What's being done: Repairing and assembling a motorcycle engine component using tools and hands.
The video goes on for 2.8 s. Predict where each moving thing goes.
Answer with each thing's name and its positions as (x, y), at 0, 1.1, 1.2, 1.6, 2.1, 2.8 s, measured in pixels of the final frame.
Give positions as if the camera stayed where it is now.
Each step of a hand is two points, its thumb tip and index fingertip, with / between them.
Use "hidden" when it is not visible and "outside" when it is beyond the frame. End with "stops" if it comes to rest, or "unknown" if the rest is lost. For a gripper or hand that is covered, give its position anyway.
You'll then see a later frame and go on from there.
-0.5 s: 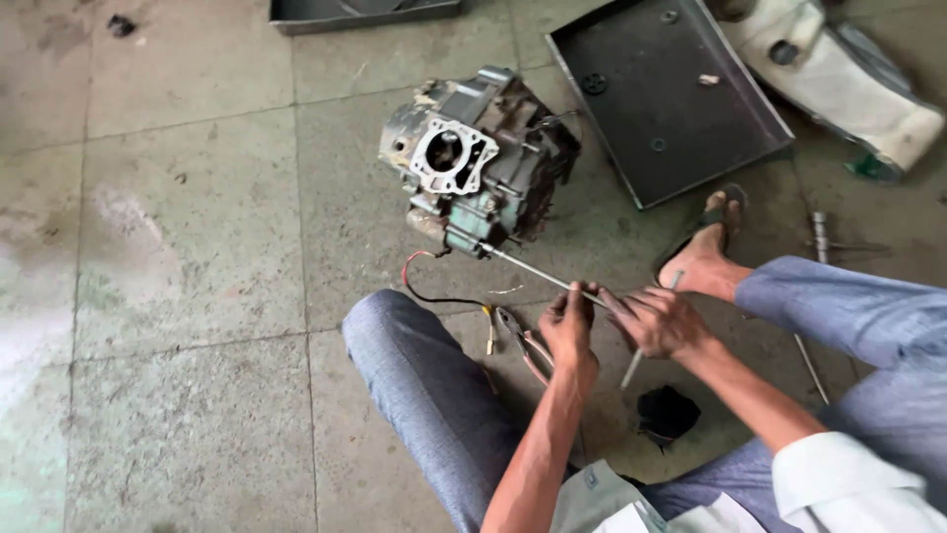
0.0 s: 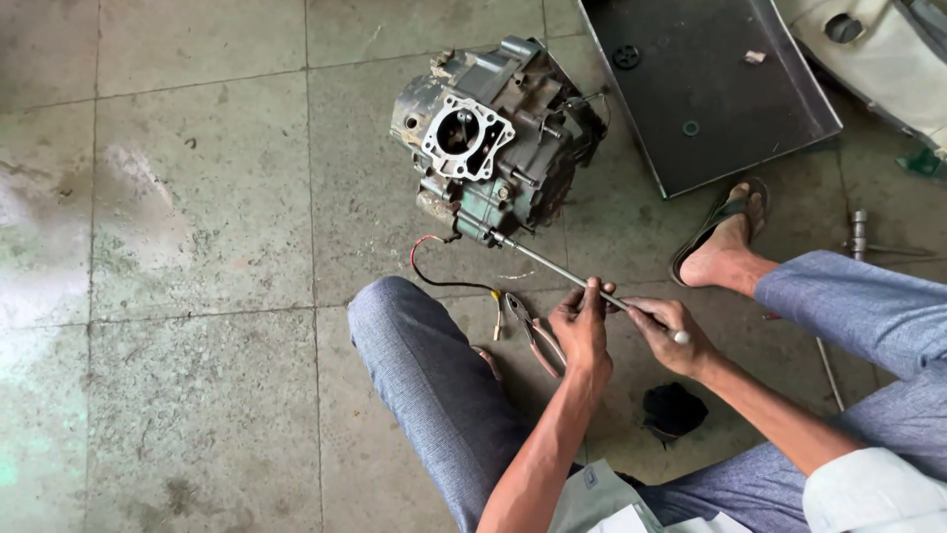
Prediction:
T-handle socket wrench: (589, 287) (592, 280) (588, 288) (592, 285) (599, 285) (586, 308)
left hand: (594, 281)/(602, 283) (620, 333)/(620, 289) (648, 344)/(659, 303) (694, 364)/(678, 295) (700, 323)/(669, 310) (610, 348)/(572, 303)
right hand: (630, 314)/(616, 305) (650, 315)/(639, 302) (648, 325)/(645, 315) (642, 322)/(652, 314) (643, 332)/(651, 321) (623, 331)/(609, 309)

